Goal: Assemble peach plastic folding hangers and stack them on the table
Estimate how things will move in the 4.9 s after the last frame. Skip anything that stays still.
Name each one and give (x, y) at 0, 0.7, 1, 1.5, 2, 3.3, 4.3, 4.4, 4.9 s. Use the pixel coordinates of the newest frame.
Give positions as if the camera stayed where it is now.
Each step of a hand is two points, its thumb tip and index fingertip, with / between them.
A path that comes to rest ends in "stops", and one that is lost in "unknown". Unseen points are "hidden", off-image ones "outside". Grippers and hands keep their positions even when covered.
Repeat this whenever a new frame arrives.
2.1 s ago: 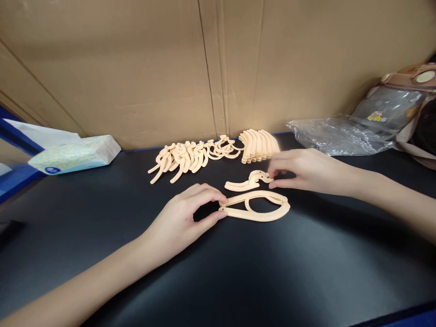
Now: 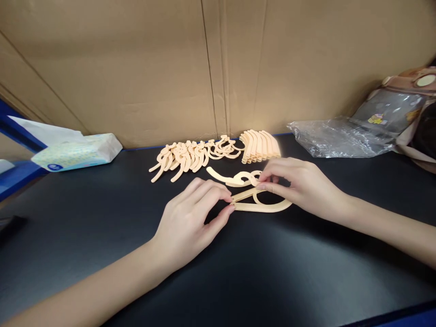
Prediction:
peach folding hanger body with hook: (260, 199) (258, 201) (250, 200) (257, 196) (262, 189) (263, 187) (262, 190) (261, 190) (259, 199)
small curved peach hanger extension: (233, 181) (225, 196) (214, 198) (215, 199) (212, 197) (227, 215) (230, 219) (230, 220) (230, 227)
left hand: (230, 206)/(231, 205) (217, 196)/(225, 196) (226, 199)/(217, 199) (222, 199)/(216, 206) (220, 196)/(211, 207) (230, 221)/(221, 227) (240, 227)/(215, 229) (238, 228)/(215, 229) (237, 231)/(214, 231)
right hand: (260, 185)/(263, 187) (250, 216)/(253, 206) (252, 212)/(257, 213) (252, 216)/(261, 220) (259, 213)/(260, 216) (252, 216)/(246, 208) (253, 221)/(242, 213) (253, 223)/(242, 214) (252, 227)/(244, 227)

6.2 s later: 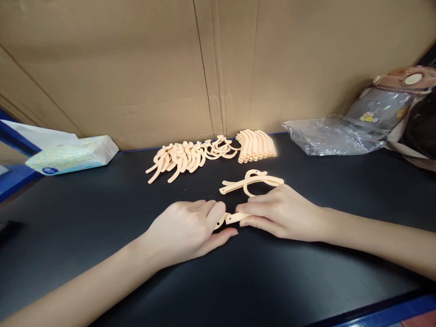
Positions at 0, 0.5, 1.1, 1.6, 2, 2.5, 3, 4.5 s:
small curved peach hanger extension: (221, 221) (221, 223) hidden hidden hidden (212, 231) (210, 235) (230, 192)
left hand: (235, 230)/(213, 225) (237, 235)/(215, 229) (235, 228)/(221, 233) (231, 225)/(216, 230) (230, 231)/(213, 236) (217, 234)/(219, 232) (210, 228)/(223, 225) (231, 232)/(232, 207)
right hand: (245, 219)/(237, 216) (244, 220)/(235, 214) (242, 226)/(239, 217) (249, 219)/(253, 212) (253, 190)/(255, 192) (257, 183)/(250, 184) stops

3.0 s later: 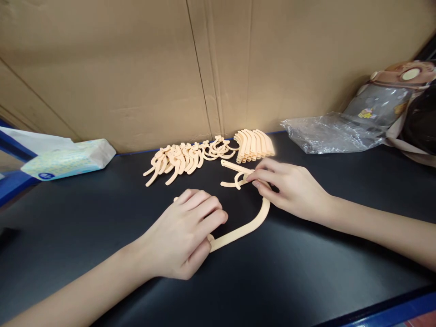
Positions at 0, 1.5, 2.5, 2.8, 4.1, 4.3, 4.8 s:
peach folding hanger body with hook: (249, 198) (248, 198) (248, 197) (245, 195) (236, 200) (235, 201) (232, 207)
small curved peach hanger extension: (208, 239) (228, 194) (235, 205) (237, 208) (225, 197) (224, 198) (219, 194)
left hand: (208, 231)/(221, 228) (230, 234)/(230, 210) (225, 229)/(239, 220) (220, 218)/(229, 207) (210, 200)/(207, 186) (212, 204)/(213, 190) (221, 216)/(228, 206)
right hand: (259, 183)/(249, 182) (256, 183)/(250, 183) (254, 188)/(248, 186) (254, 188)/(248, 186) (249, 203)/(240, 198) (246, 206)/(240, 198) (246, 227)/(235, 209)

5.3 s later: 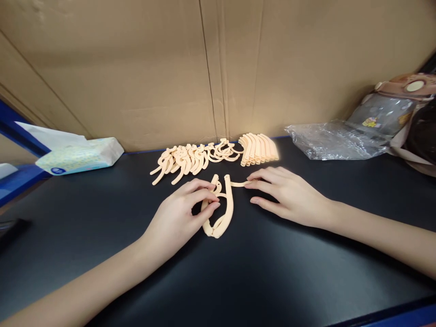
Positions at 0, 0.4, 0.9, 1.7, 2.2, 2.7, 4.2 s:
peach folding hanger body with hook: (219, 208) (212, 207) (204, 205) (203, 204) (214, 209) (213, 210) (222, 206)
small curved peach hanger extension: (243, 183) (252, 183) (256, 181) (273, 214) (261, 192) (255, 194) (250, 202)
left hand: (217, 202)/(219, 203) (216, 195)/(218, 190) (212, 190)/(213, 186) (204, 186)/(207, 185) (224, 220)/(227, 214) (226, 222)/(220, 215) (228, 217)/(218, 223)
right hand: (255, 199)/(246, 189) (254, 207)/(239, 196) (255, 229)/(239, 220) (258, 195)/(261, 194) (257, 195)/(254, 194) (261, 193)/(251, 195) (248, 205)/(252, 215)

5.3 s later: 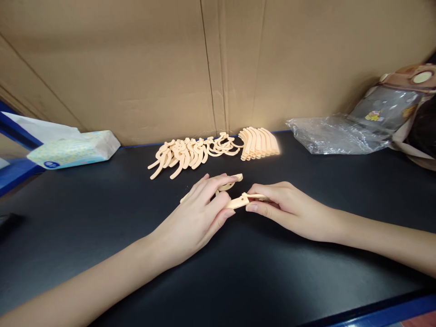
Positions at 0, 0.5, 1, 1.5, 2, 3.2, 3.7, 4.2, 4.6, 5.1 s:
peach folding hanger body with hook: (230, 194) (232, 197) (233, 198) (234, 199) (235, 201) (235, 202) (213, 208) (214, 207) (216, 209) (219, 210)
small curved peach hanger extension: (226, 187) (229, 189) (229, 190) (230, 192) (230, 194) (231, 195) (213, 176) (212, 172) (213, 173) (219, 177)
small curved peach hanger extension: (255, 196) (255, 201) (256, 204) (254, 207) (258, 209) (260, 211) (262, 219) (237, 198) (235, 211) (232, 220)
left hand: (227, 210)/(232, 211) (230, 213)/(229, 219) (230, 213)/(228, 220) (230, 214)/(227, 220) (231, 216)/(231, 218) (233, 216)/(230, 219) (214, 198)/(218, 191) (213, 195)/(217, 178) (217, 195)/(218, 178) (214, 189)/(220, 180)
right hand: (245, 207)/(255, 216) (250, 208)/(257, 211) (251, 209)/(260, 209) (249, 210)/(263, 208) (250, 210)/(260, 209) (248, 211)/(262, 216) (259, 222)/(257, 224) (259, 212)/(246, 222) (253, 239)/(250, 231) (263, 234)/(248, 240)

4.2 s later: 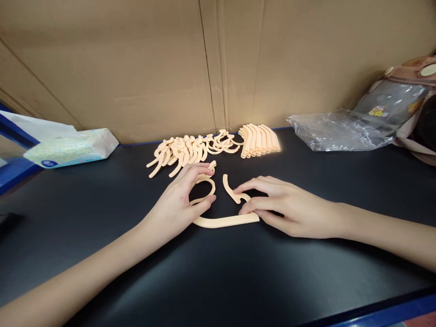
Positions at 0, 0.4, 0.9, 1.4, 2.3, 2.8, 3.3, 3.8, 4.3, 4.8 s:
peach folding hanger body with hook: (213, 205) (215, 208) (219, 209) (218, 208) (226, 207) (234, 210) (249, 222) (242, 218) (236, 198) (232, 196)
small curved peach hanger extension: (211, 170) (212, 171) (218, 175) (223, 178) (230, 186) (227, 191) (232, 209) (228, 223) (223, 207) (216, 208)
small curved peach hanger extension: (236, 196) (235, 209) (231, 219) (229, 224) (234, 212) (245, 201) (250, 201) (231, 204) (221, 187) (218, 188)
left hand: (213, 194)/(216, 176) (216, 193)/(217, 176) (213, 188)/(219, 178) (214, 191)/(225, 183) (216, 203)/(231, 196) (214, 200)/(232, 193) (219, 217)/(237, 197) (233, 248)/(238, 183) (225, 218)/(228, 178) (226, 216)/(228, 176)
right hand: (259, 211)/(246, 221) (253, 238)/(250, 230) (263, 233)/(248, 239) (267, 223)/(247, 239) (259, 205)/(239, 207) (263, 191)/(241, 193) (257, 189)/(252, 190) (251, 213)/(234, 190) (253, 186)/(254, 191) (249, 192)/(259, 200)

